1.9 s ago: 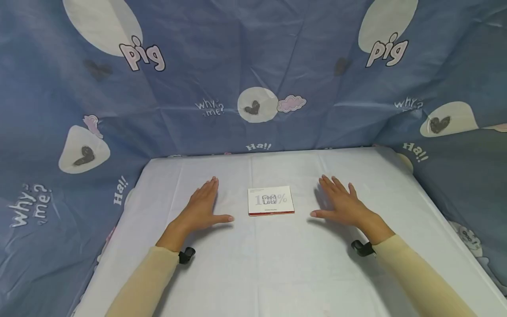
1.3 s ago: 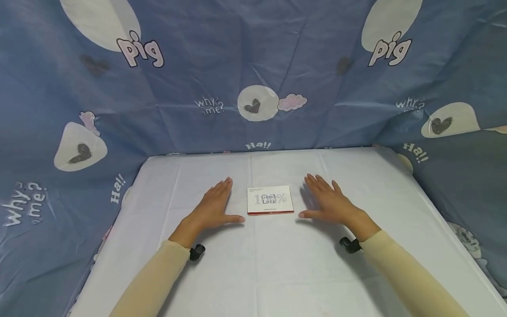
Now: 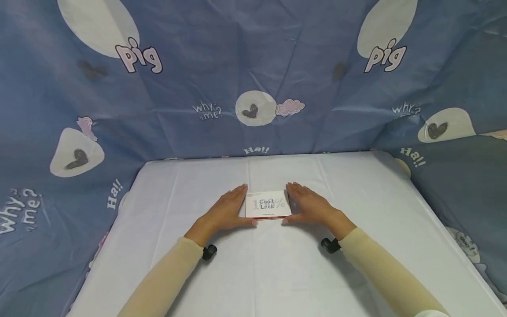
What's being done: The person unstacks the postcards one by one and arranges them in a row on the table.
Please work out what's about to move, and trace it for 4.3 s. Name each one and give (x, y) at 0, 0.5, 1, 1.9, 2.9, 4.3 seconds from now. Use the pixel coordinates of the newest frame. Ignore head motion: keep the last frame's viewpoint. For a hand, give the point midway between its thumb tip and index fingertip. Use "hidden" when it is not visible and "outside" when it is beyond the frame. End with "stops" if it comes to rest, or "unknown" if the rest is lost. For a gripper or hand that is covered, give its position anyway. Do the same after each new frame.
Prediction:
white "100% Good Luck" postcard: (267, 203) (268, 203) (267, 203) (263, 195) (253, 184) (238, 175)
left hand: (246, 203) (247, 202) (246, 203) (242, 197) (232, 186) (220, 177)
right hand: (281, 202) (276, 204) (276, 203) (273, 194) (262, 183) (247, 174)

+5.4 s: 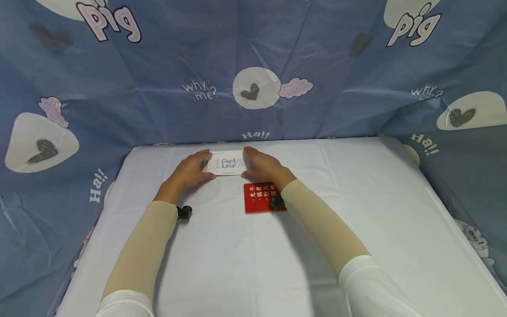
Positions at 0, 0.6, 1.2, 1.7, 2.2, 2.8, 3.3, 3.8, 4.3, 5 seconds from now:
left hand: (207, 165) (207, 164) (208, 163) (228, 168) (249, 191) (251, 197) (247, 198) unknown
right hand: (239, 161) (238, 161) (244, 160) (257, 166) (267, 185) (279, 196) (280, 197) unknown

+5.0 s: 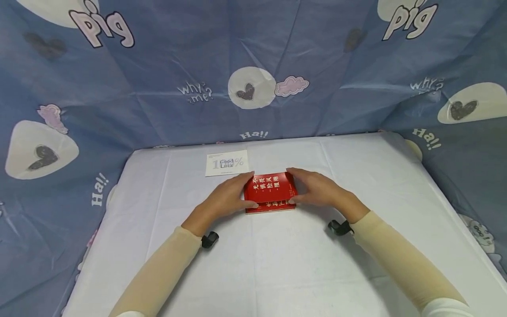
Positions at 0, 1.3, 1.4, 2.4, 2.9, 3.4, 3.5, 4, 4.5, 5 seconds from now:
red postcard with four short columns of white characters: (270, 188) (273, 166) (274, 166) (271, 158) stops
left hand: (250, 188) (254, 167) (255, 166) (252, 159) (252, 158) (253, 158) (253, 158) (254, 158) (255, 158) (256, 178)
right hand: (283, 185) (284, 164) (284, 163) (281, 158) unknown

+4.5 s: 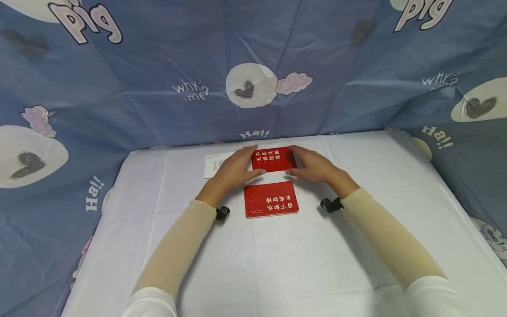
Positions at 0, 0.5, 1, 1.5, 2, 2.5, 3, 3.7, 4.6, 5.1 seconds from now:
red postcard with two rows of white characters: (271, 199) (271, 199) (271, 199) (270, 198) (271, 198) (272, 197) (277, 191) (293, 179) (311, 166) (319, 159)
left hand: (255, 159) (257, 181) (251, 201) (249, 201) (249, 200) (251, 197) (256, 191) (274, 180) (292, 168) (300, 160)
right hand: (283, 160) (275, 181) (278, 196) (280, 198) (281, 196) (282, 195) (287, 189) (303, 178) (320, 163) (328, 157)

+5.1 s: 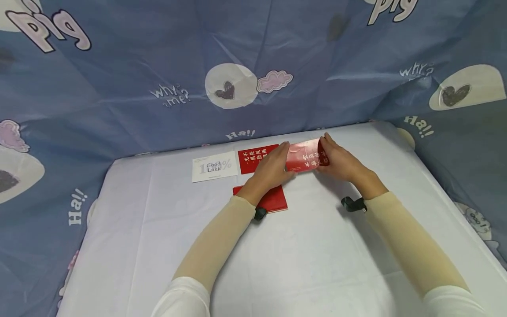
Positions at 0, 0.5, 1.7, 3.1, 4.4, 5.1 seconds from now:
red patterned postcard with one column of characters: (268, 199) (268, 199) (268, 199) (268, 199) (256, 199) (255, 200)
left hand: (287, 158) (289, 152) (288, 152) (258, 180) (236, 203) (236, 203)
right hand: (314, 153) (314, 147) (311, 149) (279, 169) (265, 198) (264, 197)

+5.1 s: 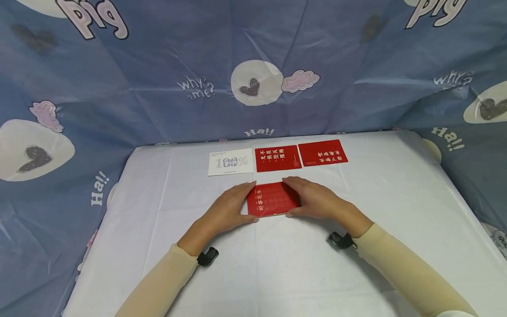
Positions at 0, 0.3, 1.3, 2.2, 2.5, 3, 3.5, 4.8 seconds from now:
red patterned postcard with one column of characters: (274, 199) (275, 196) (318, 187) (333, 184) stops
left hand: (251, 201) (253, 198) (299, 189) (314, 186) (315, 184) (314, 183) (313, 184) (308, 182)
right hand: (279, 198) (282, 195) (321, 186) (335, 184) (336, 183) (335, 182) stops

